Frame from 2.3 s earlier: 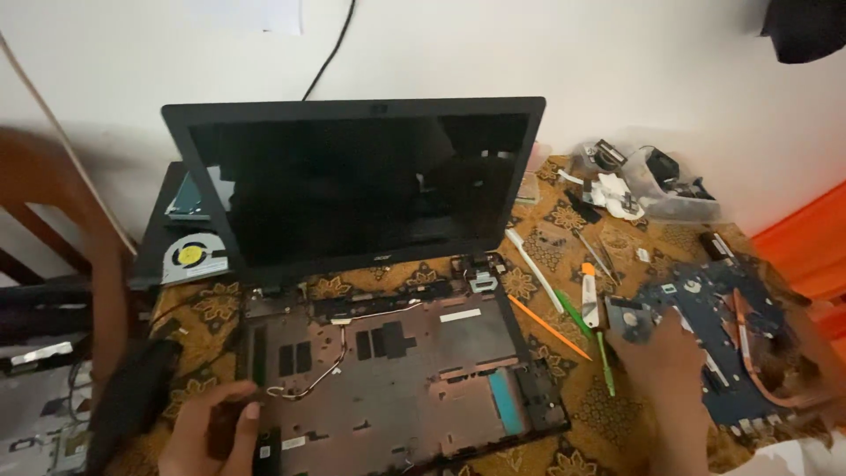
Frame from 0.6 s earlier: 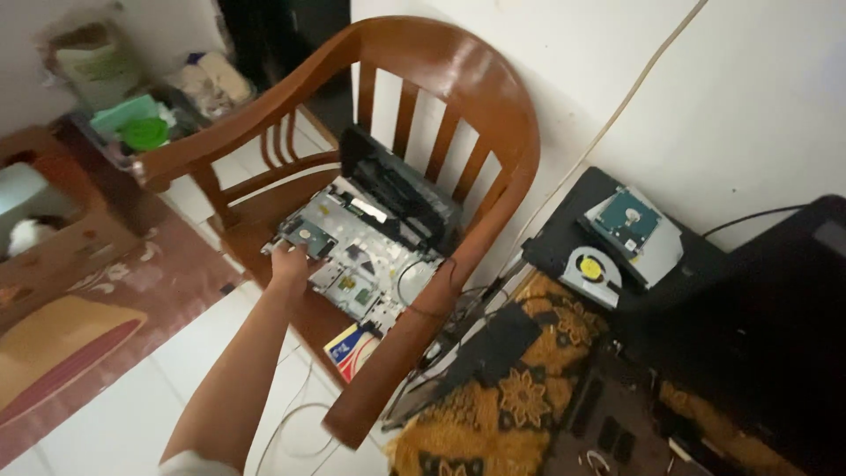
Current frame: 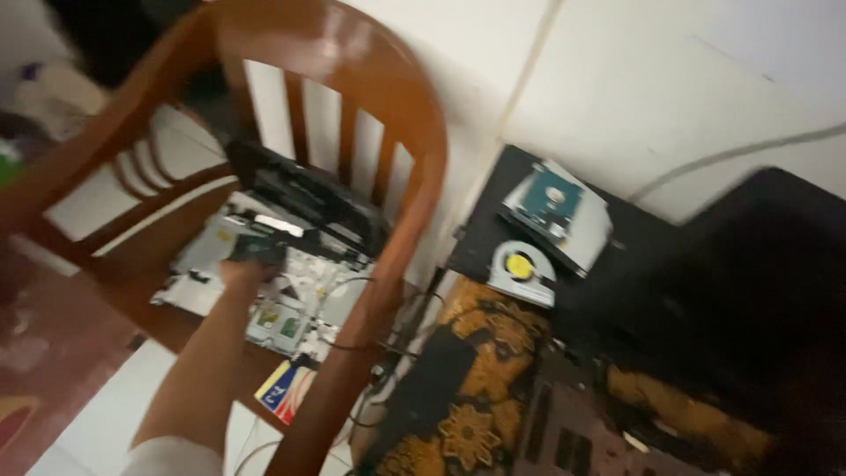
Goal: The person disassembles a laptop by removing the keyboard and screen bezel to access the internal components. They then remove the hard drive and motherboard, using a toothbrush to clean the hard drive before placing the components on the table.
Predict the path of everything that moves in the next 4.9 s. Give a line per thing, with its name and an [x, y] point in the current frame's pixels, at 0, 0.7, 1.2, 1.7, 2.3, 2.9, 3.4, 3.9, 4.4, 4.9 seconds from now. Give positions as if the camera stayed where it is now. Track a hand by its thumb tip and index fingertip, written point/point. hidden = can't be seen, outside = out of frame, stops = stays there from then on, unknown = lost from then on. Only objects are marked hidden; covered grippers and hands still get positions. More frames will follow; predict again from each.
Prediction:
left hand: [273, 266]/[261, 274] [233, 254]/[230, 259] outside outside [594, 414]/[590, 366] [531, 338]/[542, 291] [517, 327]/[530, 286] [518, 338]/[530, 299] [523, 339]/[530, 296] [545, 353]/[562, 316]

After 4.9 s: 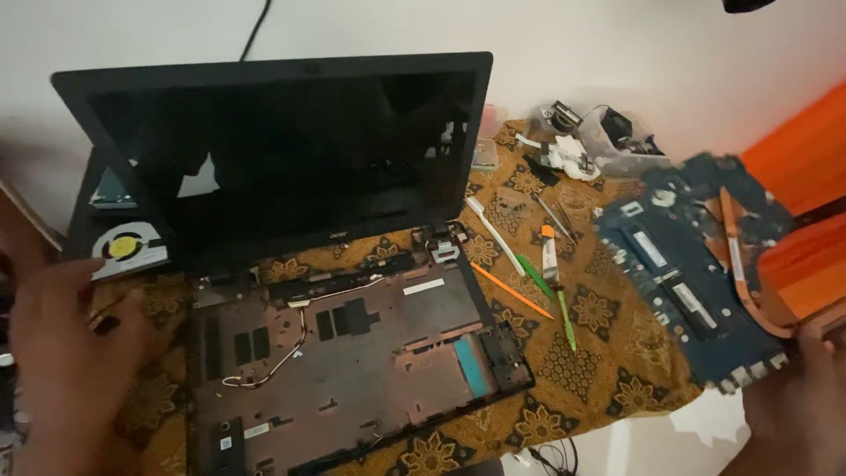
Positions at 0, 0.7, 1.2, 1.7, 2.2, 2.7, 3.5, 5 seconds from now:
blue motherboard with copper heat pipe: [707, 271] [386, 326] [362, 329] [360, 330] [344, 322] [336, 317] [353, 315] [354, 312]
left hand: [131, 296]/[100, 262] [271, 381]/[254, 329] [236, 408]/[241, 352] [217, 416]/[219, 361] [201, 423]/[187, 377] [203, 404]/[194, 362] [229, 411]/[215, 373] [248, 398]/[260, 399]
right hand: [767, 370]/[780, 318] [524, 286]/[530, 262] [515, 284]/[512, 248] [497, 287]/[510, 227] [427, 371]/[478, 259] [420, 365]/[474, 257] [440, 367]/[504, 264] [468, 345]/[503, 281]

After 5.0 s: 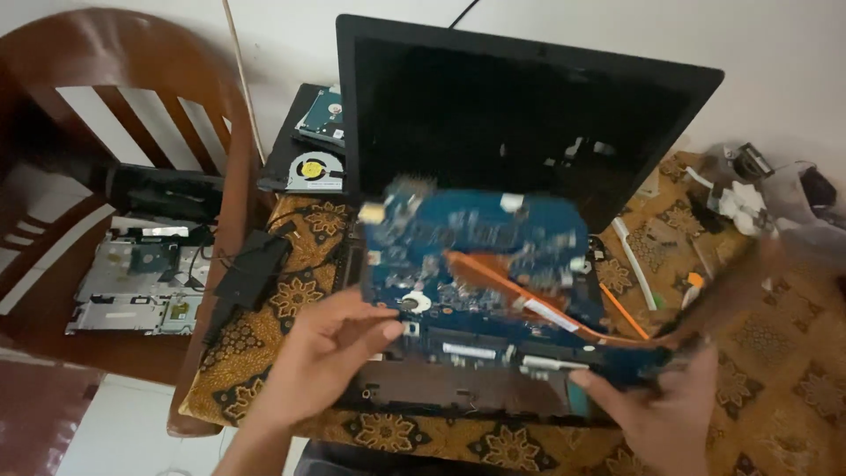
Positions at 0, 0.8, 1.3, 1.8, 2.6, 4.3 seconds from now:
blue motherboard with copper heat pipe: [502, 288] [505, 281] [515, 283] [519, 284] [517, 277] [512, 337]
left hand: [392, 328]/[398, 334] [392, 306]/[362, 318] [398, 333]/[415, 280] [401, 331]/[416, 280] [400, 320]/[412, 280] [361, 411]/[376, 367]
right hand: [590, 361]/[646, 312] [587, 351]/[612, 291] [598, 358]/[617, 296] [601, 361]/[642, 289] [588, 356]/[646, 300] unknown

